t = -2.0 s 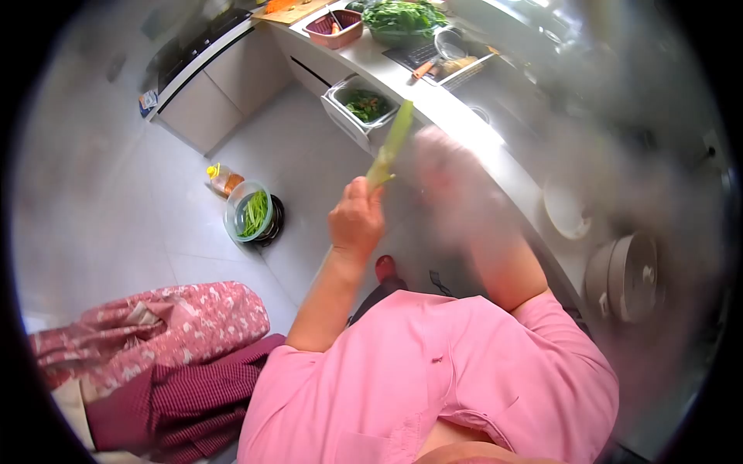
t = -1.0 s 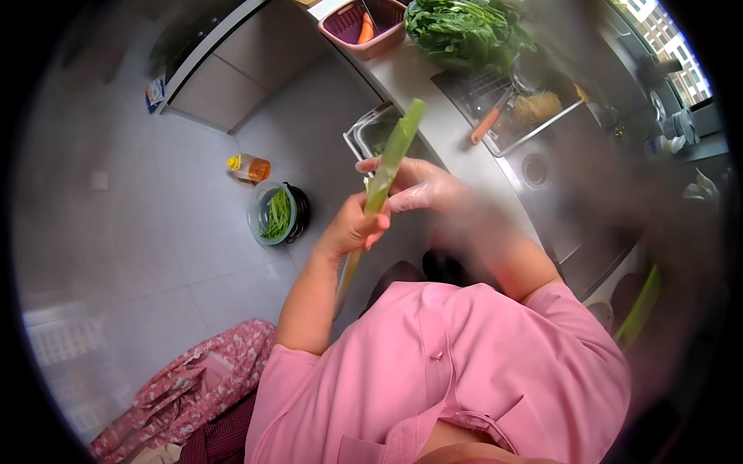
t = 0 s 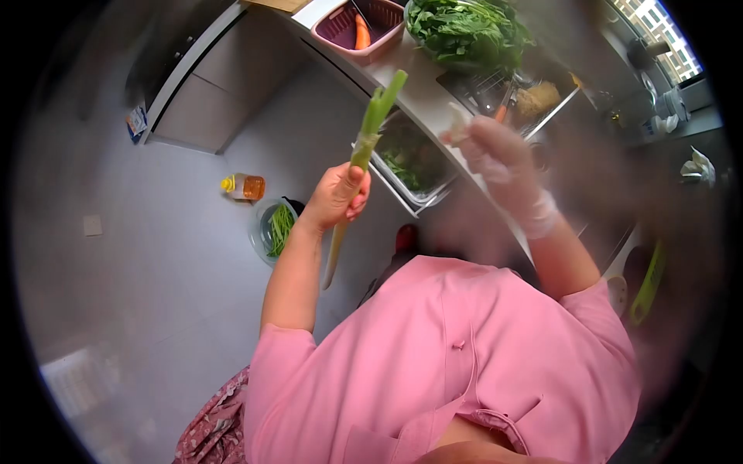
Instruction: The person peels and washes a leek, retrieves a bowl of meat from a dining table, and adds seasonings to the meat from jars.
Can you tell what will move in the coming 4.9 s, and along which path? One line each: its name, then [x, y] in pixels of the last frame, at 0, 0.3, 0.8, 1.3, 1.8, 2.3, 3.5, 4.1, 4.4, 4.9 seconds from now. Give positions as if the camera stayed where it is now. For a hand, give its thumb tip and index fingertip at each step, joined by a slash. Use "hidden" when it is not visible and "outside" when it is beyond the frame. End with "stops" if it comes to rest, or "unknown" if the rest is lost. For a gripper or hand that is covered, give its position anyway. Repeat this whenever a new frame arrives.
long green and white leek: [356, 172] [368, 172] [383, 169] [386, 172] [385, 172] [375, 168] [289, 167] [349, 85] [369, 83] [465, 105]
left hand: [354, 168]/[362, 191] [372, 161]/[381, 174] [393, 165]/[398, 172] [405, 171]/[384, 166] [402, 168]/[388, 159] [392, 168]/[376, 160] [306, 170]/[296, 168] [354, 98]/[352, 78] [368, 89]/[377, 64] [463, 120]/[459, 99]
right hand: [460, 141]/[448, 136] [416, 157]/[418, 137] [401, 152]/[408, 136] [402, 152]/[400, 148] [410, 144]/[407, 147] [403, 173]/[397, 154] [453, 192]/[458, 166] [550, 195]/[538, 171] [552, 219]/[563, 200] [594, 234]/[603, 219]

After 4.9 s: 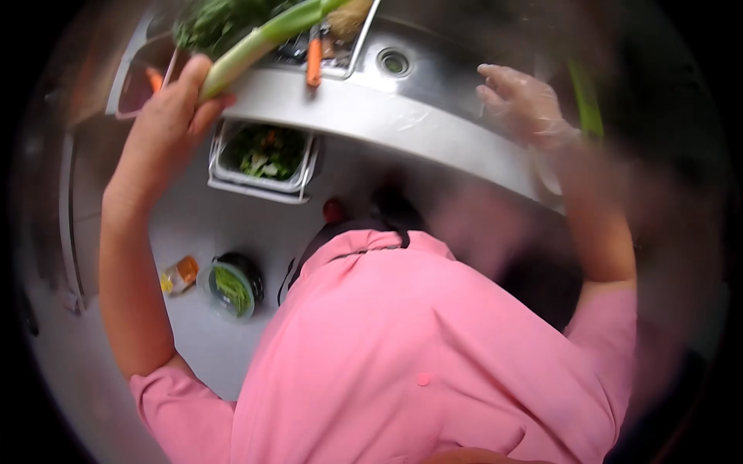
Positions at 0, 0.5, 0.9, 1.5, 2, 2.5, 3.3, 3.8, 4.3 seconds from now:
long green and white leek: [215, 81] [364, 50] [365, 62] [350, 76] [341, 91] [280, 199] outside [490, 441] hidden
left hand: [224, 95]/[206, 81] [381, 61]/[361, 44] [381, 73]/[363, 60] [370, 84]/[345, 77] [363, 98]/[336, 94] [302, 194]/[277, 208] [381, 463]/outside [482, 444]/[484, 442] unknown
right hand: [483, 91]/[484, 69] [532, 29]/[546, 14] [504, 30]/[497, 19] [480, 18]/[483, 23] [494, 11]/[485, 20] [519, 14]/[515, 13] [293, 424]/[265, 442] unknown

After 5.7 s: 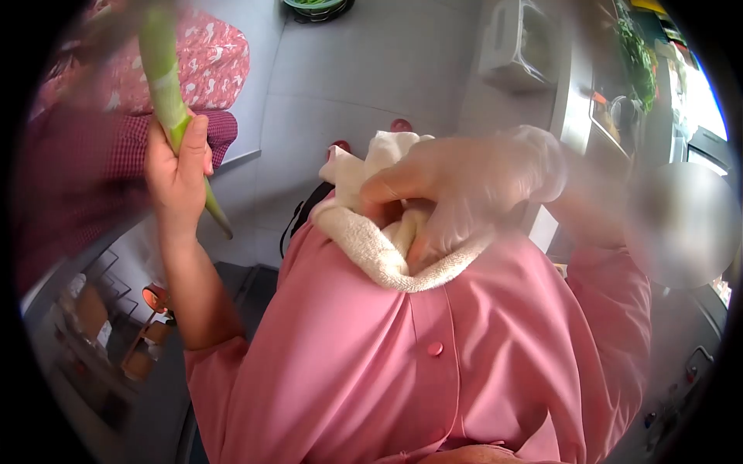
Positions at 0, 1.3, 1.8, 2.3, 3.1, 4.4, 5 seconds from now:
long green and white leek: [176, 128] [309, 15] [375, 154] [368, 133] [373, 134] [108, 67] hidden
cream hand towel: [383, 215] [492, 121] [483, 157] [510, 130] [527, 132] [263, 16] [132, 161]
left hand: [197, 119]/[194, 115] [335, 17]/[330, 17] [385, 176]/[391, 162] [380, 160]/[382, 151] [384, 161]/[382, 150] [167, 10]/[159, 20] unknown
right hand: [425, 245]/[374, 211] [479, 133]/[473, 133] [504, 146]/[497, 152] [547, 129]/[530, 110] [502, 161]/[496, 158] outside unknown

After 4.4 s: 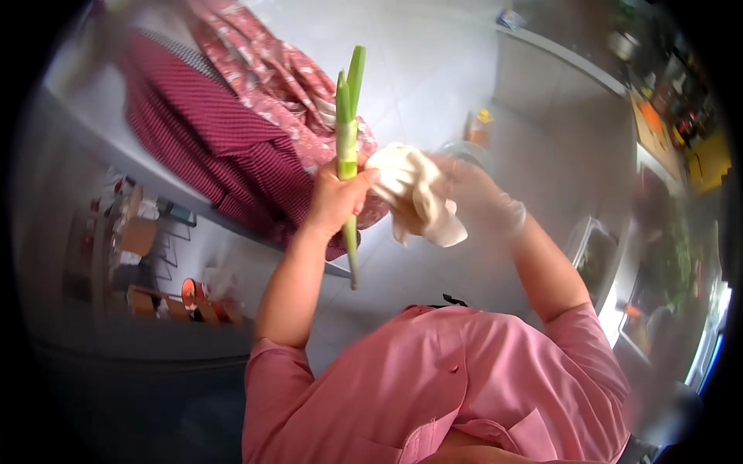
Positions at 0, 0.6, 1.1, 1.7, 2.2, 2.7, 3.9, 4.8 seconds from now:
long green and white leek: [347, 174] [201, 180] [70, 129] [86, 75] [98, 140] [295, 99] [609, 397] [605, 420]
cream hand towel: [412, 195] [320, 215] [178, 89] [158, 62] [152, 88] [152, 88] hidden hidden
left hand: [381, 175]/[376, 175] [226, 166]/[224, 169] [71, 93]/[71, 85] unknown
right hand: [436, 179]/[424, 164] [305, 161]/[289, 153] [131, 7]/[112, 19] unknown

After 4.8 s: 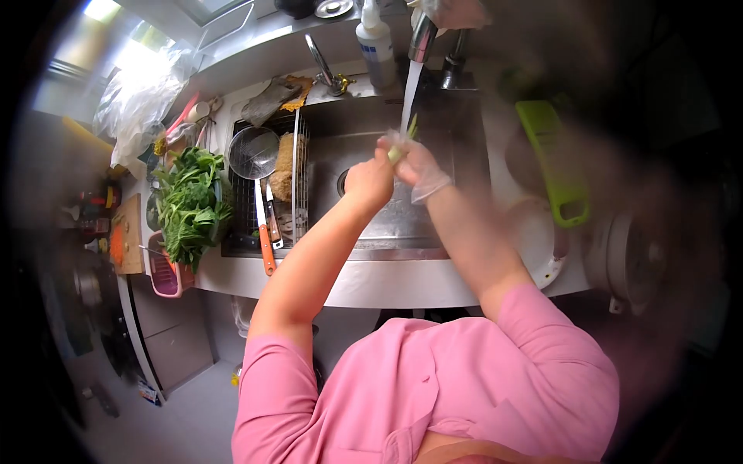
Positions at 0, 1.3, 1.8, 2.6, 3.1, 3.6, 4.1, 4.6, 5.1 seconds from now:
long green and white leek: [389, 162] [425, 109] [409, 133] [494, 121] [494, 137] [386, 131] [302, 141] [293, 177] [313, 167]
left hand: [384, 176]/[379, 164] [436, 110]/[424, 93] [391, 148]/[385, 148] [375, 134]/[376, 131] [383, 129]/[399, 130] [343, 126]/[347, 121] [299, 137]/[299, 128] [320, 183]/[314, 171] [343, 177]/[337, 172]
right hand: [403, 127]/[392, 133] [433, 91]/[416, 89] [436, 92]/[433, 103] [541, 95]/[544, 120] [530, 124]/[526, 134] [434, 107]/[431, 113] [401, 117]/[396, 119] [461, 82]/[461, 76] [398, 204]/[391, 173]

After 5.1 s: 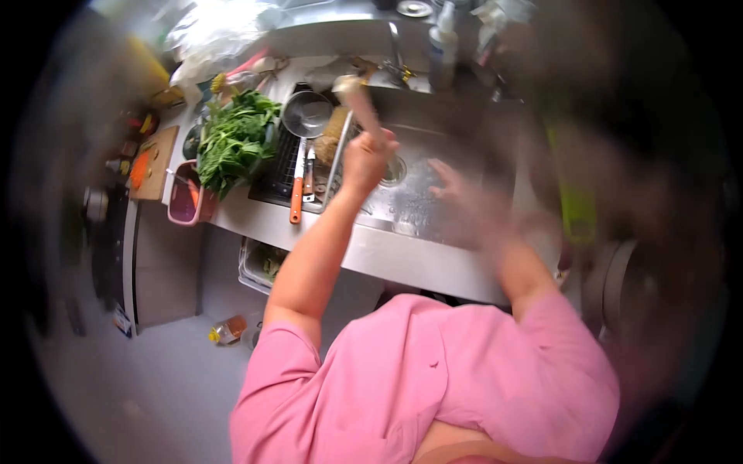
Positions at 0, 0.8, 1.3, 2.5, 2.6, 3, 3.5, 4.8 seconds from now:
long green and white leek: [371, 130] [436, 144] [341, 120] [149, 169] [151, 171] [142, 170] stops
left hand: [397, 144]/[392, 138] [388, 235]/[367, 196] [201, 303]/[184, 287] [131, 253]/[129, 250] [132, 243]/[130, 239] [132, 213]/[132, 205] [130, 180]/[132, 179] [136, 175]/[141, 171]
right hand: [431, 191]/[432, 162] [423, 145]/[423, 145] [349, 129]/[363, 125] [148, 166]/[148, 163] [150, 168]/[150, 164] [140, 173]/[138, 161] [154, 185]/[158, 169] [158, 189]/[160, 174]

